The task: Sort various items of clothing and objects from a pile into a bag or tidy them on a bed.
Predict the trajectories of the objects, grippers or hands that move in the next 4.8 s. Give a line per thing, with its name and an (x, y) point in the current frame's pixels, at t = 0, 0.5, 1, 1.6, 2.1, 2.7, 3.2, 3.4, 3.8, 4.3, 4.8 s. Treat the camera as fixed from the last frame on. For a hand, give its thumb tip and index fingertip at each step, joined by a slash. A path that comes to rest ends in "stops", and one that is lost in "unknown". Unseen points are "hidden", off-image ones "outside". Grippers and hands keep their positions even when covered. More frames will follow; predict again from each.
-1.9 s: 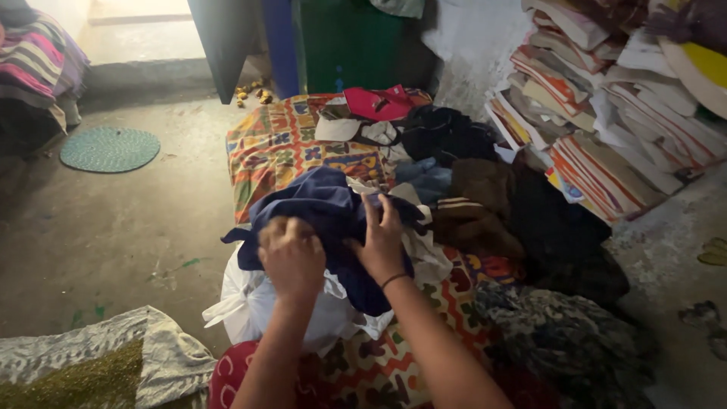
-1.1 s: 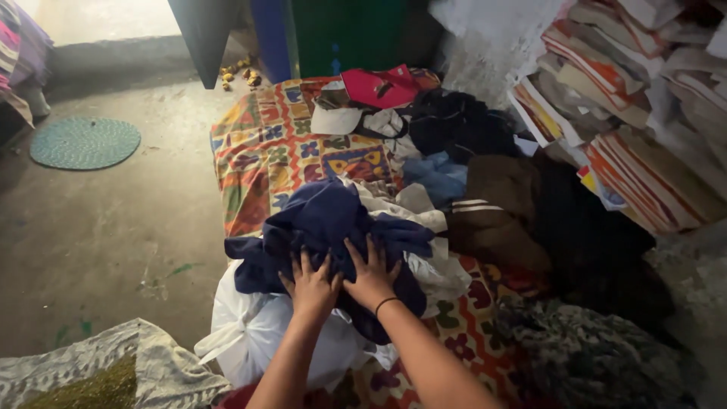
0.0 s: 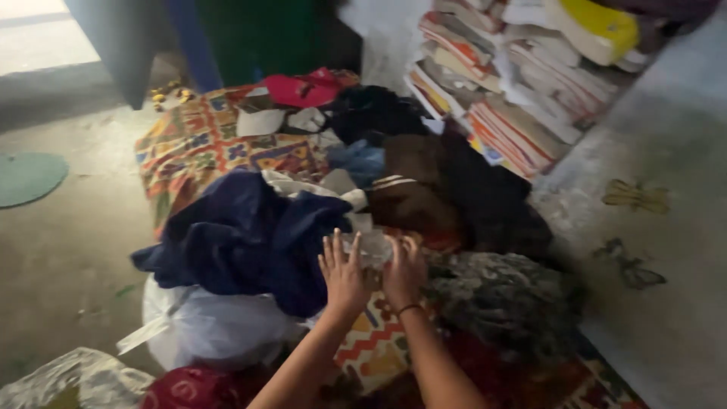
blue and white patterned scarf: (500, 301) (502, 301) (496, 291) (446, 283) (331, 322) (339, 342) (337, 331) (335, 330) (341, 327) (352, 310) (338, 347)
left hand: (372, 267)/(354, 231) (420, 291)/(415, 270) (412, 279)/(413, 255) (364, 249)/(361, 217) (298, 257)/(306, 255) (332, 268)/(332, 241) (302, 261)/(320, 245) (300, 261)/(317, 244) (314, 265)/(319, 260) (279, 262)/(283, 268) (320, 259)/(319, 253)
right hand: (380, 259)/(389, 235) (446, 290)/(471, 275) (455, 274)/(457, 262) (382, 243)/(372, 220) (326, 251)/(329, 216) (343, 250)/(342, 219) (345, 269)/(338, 237) (350, 258)/(344, 238) (349, 256)/(346, 235) (405, 222)/(408, 211) (326, 268)/(324, 236)

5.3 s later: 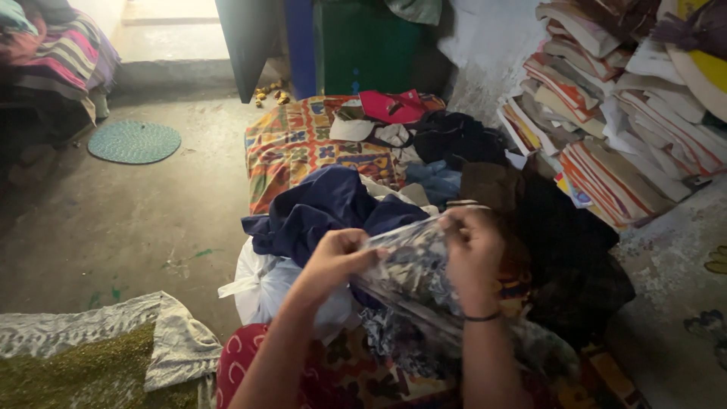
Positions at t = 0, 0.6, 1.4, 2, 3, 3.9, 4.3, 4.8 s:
blue and white patterned scarf: (418, 290) (409, 286) (409, 289) (403, 288) (410, 325) (395, 297) (386, 281) (409, 291)
left hand: (383, 257)/(376, 258) (349, 229)/(350, 237) (326, 237)/(326, 229) (308, 222)/(319, 225) (397, 289)/(402, 283) (350, 246)/(358, 235) (287, 209)/(294, 209) (347, 214)/(306, 188)
right hand: (444, 219)/(449, 216) (465, 225)/(465, 217) (459, 225)/(461, 231) (445, 243)/(445, 244) (418, 256)/(411, 254) (418, 260)/(419, 244) (444, 256)/(446, 245) (485, 233)/(476, 232)

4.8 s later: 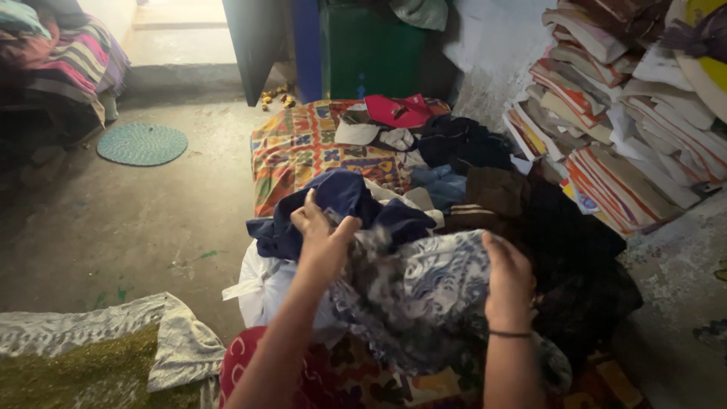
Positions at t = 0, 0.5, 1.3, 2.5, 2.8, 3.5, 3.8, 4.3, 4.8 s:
blue and white patterned scarf: (415, 295) (402, 306) (405, 315) (402, 330) (395, 324) (392, 320) (381, 305) (397, 316) (394, 329)
left hand: (352, 218)/(311, 192) (375, 240)/(378, 232) (360, 236)/(365, 223) (408, 277)/(407, 265) (387, 249)/(394, 253) (372, 235)/(379, 236) (312, 212)/(321, 209) (312, 224)/(313, 217) (391, 265)/(391, 265)
right hand: (490, 236)/(481, 235) (413, 259)/(408, 256) (429, 253)/(424, 241) (412, 263)/(428, 228) (402, 275)/(397, 267) (390, 279)/(387, 274) (405, 285)/(406, 288) (435, 265)/(434, 271) (406, 268)/(410, 270)

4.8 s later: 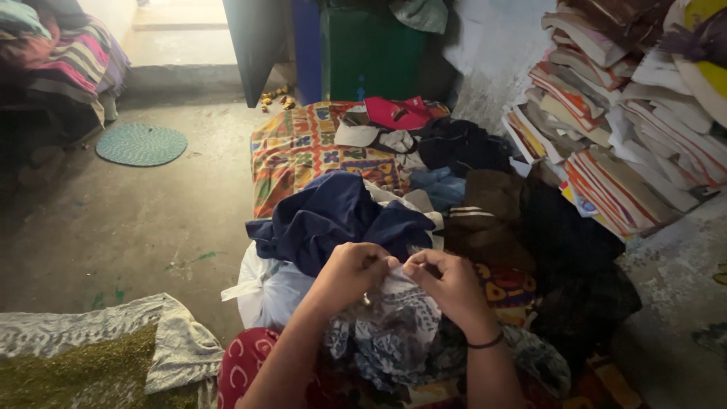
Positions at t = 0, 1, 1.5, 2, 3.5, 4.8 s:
blue and white patterned scarf: (392, 326) (391, 323) (404, 334) (399, 330) (407, 327) (394, 322)
left hand: (390, 263)/(389, 263) (383, 251)/(378, 242) (403, 273)/(404, 268) (378, 265)/(384, 272) (408, 265)/(414, 260) (341, 228)/(352, 229)
right hand: (404, 266)/(409, 268) (422, 260)/(420, 238) (416, 257)/(414, 238) (406, 279)/(403, 265) (415, 261)/(422, 250) (420, 265)/(422, 252)

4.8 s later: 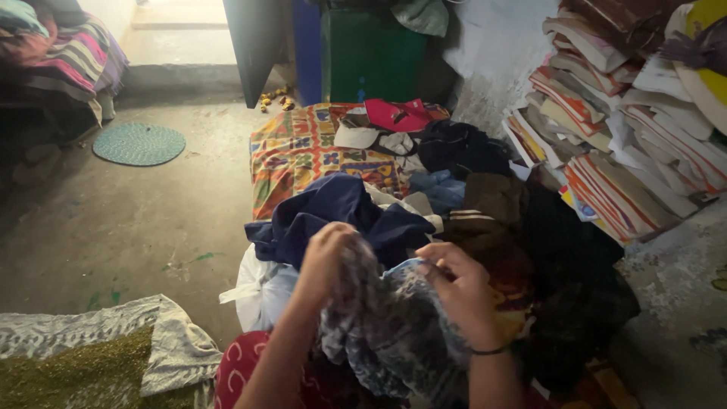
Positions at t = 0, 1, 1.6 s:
blue and white patterned scarf: (392, 324) (384, 307) (387, 303)
left hand: (340, 230)/(350, 231) (306, 213)/(313, 220) (278, 211)/(285, 217)
right hand: (418, 267)/(420, 254) (430, 264)/(429, 247) (468, 253)/(469, 240)

